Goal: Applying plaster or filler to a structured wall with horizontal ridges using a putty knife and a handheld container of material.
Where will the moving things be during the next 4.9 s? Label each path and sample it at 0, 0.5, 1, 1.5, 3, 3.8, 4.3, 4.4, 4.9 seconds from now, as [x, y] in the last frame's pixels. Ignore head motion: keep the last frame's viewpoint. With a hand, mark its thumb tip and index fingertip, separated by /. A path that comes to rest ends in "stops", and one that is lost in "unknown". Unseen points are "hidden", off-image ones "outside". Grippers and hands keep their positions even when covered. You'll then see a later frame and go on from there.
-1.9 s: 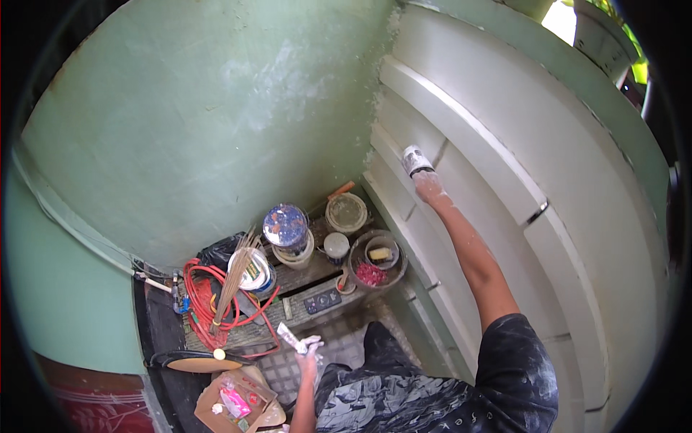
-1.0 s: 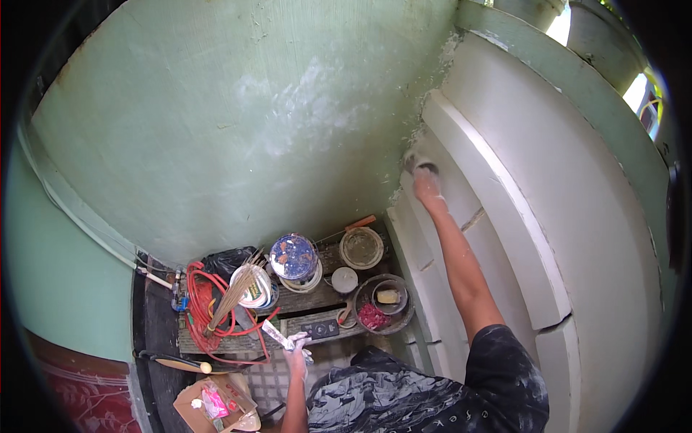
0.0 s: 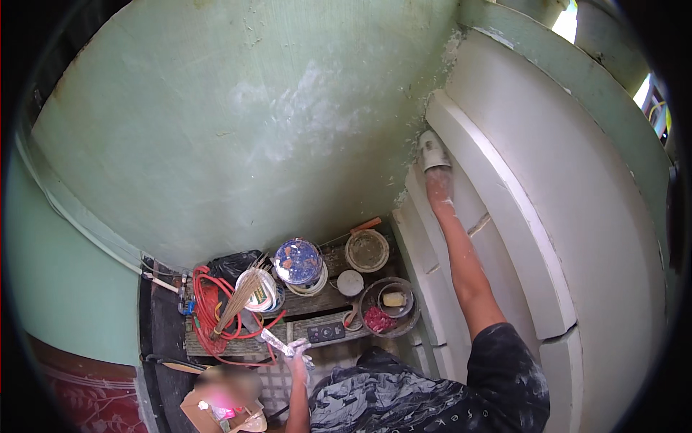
curled sheet of white-dusted sandpaper: [434, 153] [426, 161] [426, 177] [430, 187] [465, 213] [451, 221] [436, 201] [442, 173] [433, 156]
plaster-covered putty knife: [281, 345] [279, 348] [271, 360] [259, 363] [264, 376] [267, 373] [264, 377] [262, 379] [271, 376]
left hand: [302, 347]/[301, 343] [302, 348]/[299, 345] [293, 360]/[290, 355] [283, 364]/[278, 359] [285, 375]/[282, 371] [288, 375]/[285, 370] [285, 375]/[281, 371] [281, 376]/[278, 372] [291, 374]/[287, 371]
right hand: [430, 176]/[430, 172] [426, 176]/[424, 173] [425, 194]/[425, 196] [427, 203]/[426, 202] [458, 247]/[459, 246] [450, 236]/[449, 239] [437, 216]/[435, 213] [444, 205]/[443, 200] [435, 182]/[434, 183]

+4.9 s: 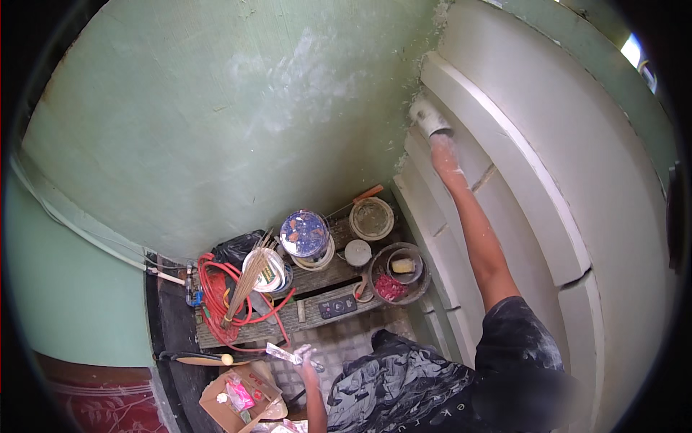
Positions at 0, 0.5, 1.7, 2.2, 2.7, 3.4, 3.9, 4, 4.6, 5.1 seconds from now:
curled sheet of white-dusted sandpaper: [430, 119] [399, 168] [445, 408] outside outside outside outside outside outside [457, 431]
plaster-covered putty knife: [289, 356] [277, 375] [423, 399] outside outside outside outside outside outside outside
left hand: [308, 352]/[304, 349] [299, 366]/[292, 359] [437, 409]/[438, 404] outside outside outside outside outside outside outside
right hand: [434, 144]/[433, 145] [403, 172]/[401, 165] [446, 404]/[446, 401] outside outside outside outside outside outside outside/[457, 430]

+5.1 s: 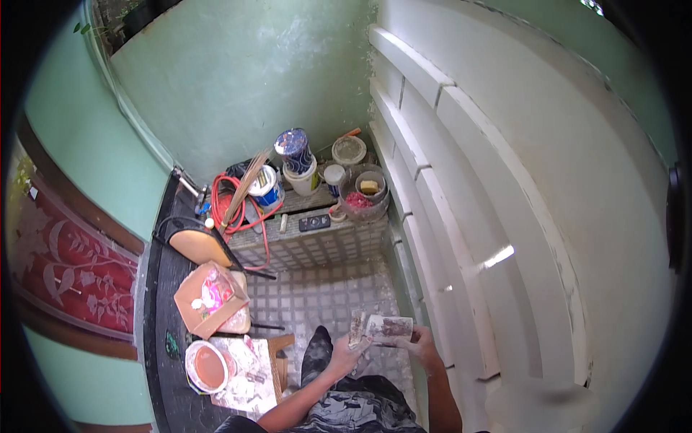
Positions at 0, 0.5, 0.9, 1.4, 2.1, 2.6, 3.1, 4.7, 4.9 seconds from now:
curled sheet of white-dusted sandpaper: [389, 329] [346, 256] [314, 219] [299, 184] [288, 195] [280, 183] [277, 196] outside outside
plaster-covered putty knife: [356, 332] [318, 262] [292, 217] [272, 194] [268, 201] [264, 222] [262, 230] [245, 223] [244, 221]
left hand: [370, 341]/[368, 343] [329, 268]/[328, 268] [299, 231]/[299, 217] [281, 195]/[285, 194] [285, 208]/[281, 201] [280, 219]/[269, 214] [271, 225]/[256, 219] [261, 218]/[254, 212] [262, 218]/[254, 212]
right hand: [394, 341]/[392, 333] [346, 256]/[345, 254] [322, 216]/[317, 214] [305, 182]/[301, 180] [292, 187]/[289, 186] [283, 177]/[281, 179] [280, 199]/[278, 197] [392, 11]/[393, 14] [363, 5]/[362, 6]

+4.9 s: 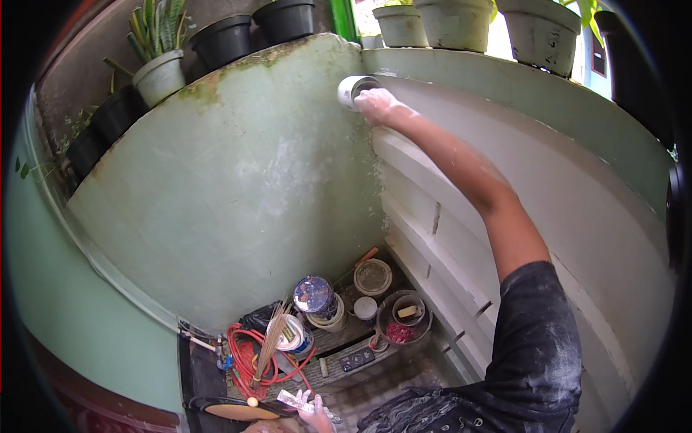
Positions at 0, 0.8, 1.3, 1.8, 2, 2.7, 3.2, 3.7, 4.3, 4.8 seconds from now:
curled sheet of white-dusted sandpaper: [358, 92] [339, 294] [350, 313] [334, 180] [363, 94] [399, 114] [416, 138] [459, 106] [498, 208] [557, 183]
plaster-covered putty knife: [301, 405] [298, 340] [318, 341] [312, 375] [304, 394] [305, 403] [304, 400] [306, 412] [340, 417] outside
left hand: [319, 398]/[306, 392] [329, 331]/[304, 316] [341, 333]/[322, 328] [330, 366]/[325, 367] [318, 383]/[311, 383] [320, 398]/[310, 393] [325, 392]/[317, 389] [327, 410]/[319, 405] [358, 419]/[353, 410] outside
right hand: [367, 110]/[365, 110] [347, 289]/[339, 281] [366, 335]/[354, 315] [345, 195]/[334, 192] [372, 107]/[365, 107] [405, 123]/[401, 122] [420, 146]/[418, 150] [476, 138]/[472, 132] [518, 218]/[515, 214] [541, 243]/[540, 237]

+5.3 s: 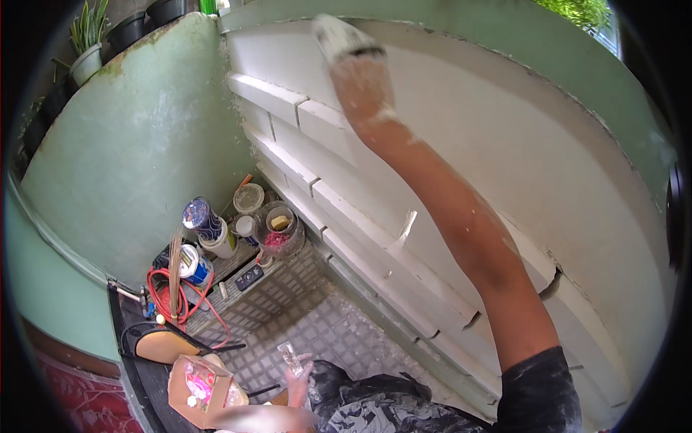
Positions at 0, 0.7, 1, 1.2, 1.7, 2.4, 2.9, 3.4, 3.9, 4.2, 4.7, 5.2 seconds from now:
curled sheet of white-dusted sandpaper: [346, 41] [486, 100] [497, 152] [527, 137] [470, 176] [579, 151] [552, 212] [558, 225] [563, 257] [528, 338] outside [462, 416]
plaster-covered putty knife: [293, 363] [298, 351] [306, 356] [310, 354] [295, 345] [295, 324] [316, 333] [334, 348] [311, 379] [309, 418] outside outside
left hand: [312, 365]/[310, 358] [312, 360]/[314, 354] [307, 353]/[312, 345] [306, 346]/[311, 340] [297, 333]/[302, 330] [306, 328]/[308, 329] [327, 336]/[330, 338] [344, 352]/[345, 350] [328, 386]/[326, 380] [339, 423]/[334, 415] outside [455, 432]/[451, 430]
right hand: [344, 80]/[342, 83] [519, 175]/[510, 166] [539, 215]/[533, 206] [542, 203]/[537, 194] [505, 210]/[504, 207] [589, 218]/[591, 210] [564, 249]/[568, 232] [570, 275]/[569, 265] [580, 293]/[584, 286] [535, 373]/[542, 362] outside outside

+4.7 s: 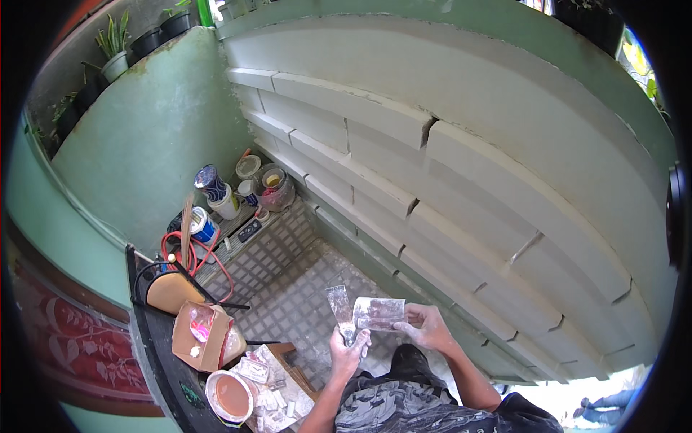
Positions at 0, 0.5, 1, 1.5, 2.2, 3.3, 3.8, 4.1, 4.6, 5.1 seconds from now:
curled sheet of white-dusted sandpaper: [379, 314] [421, 306] [384, 331] [319, 358] [270, 311] [248, 239] [230, 215] [222, 218] [213, 213] [210, 207]
plaster-covered putty knife: [344, 316] [406, 330] [425, 361] [396, 340] [376, 305] [286, 160] [282, 139] [271, 142] [245, 126] [251, 125]
left hand: [366, 331]/[359, 329] [416, 323]/[413, 323] [388, 350]/[387, 346] [309, 373]/[310, 370] [252, 312]/[248, 309] [235, 238]/[241, 234] [217, 219]/[224, 219] [212, 224]/[218, 224] [204, 218]/[211, 218] [201, 211]/[207, 211]
right hand: [398, 324]/[393, 314] [436, 351]/[435, 332] [443, 366]/[437, 356] [413, 344]/[418, 345] [368, 310]/[374, 305] [291, 166]/[290, 155] [283, 150]/[284, 141] [276, 149]/[277, 142] [251, 131]/[249, 125] [258, 125]/[259, 120]

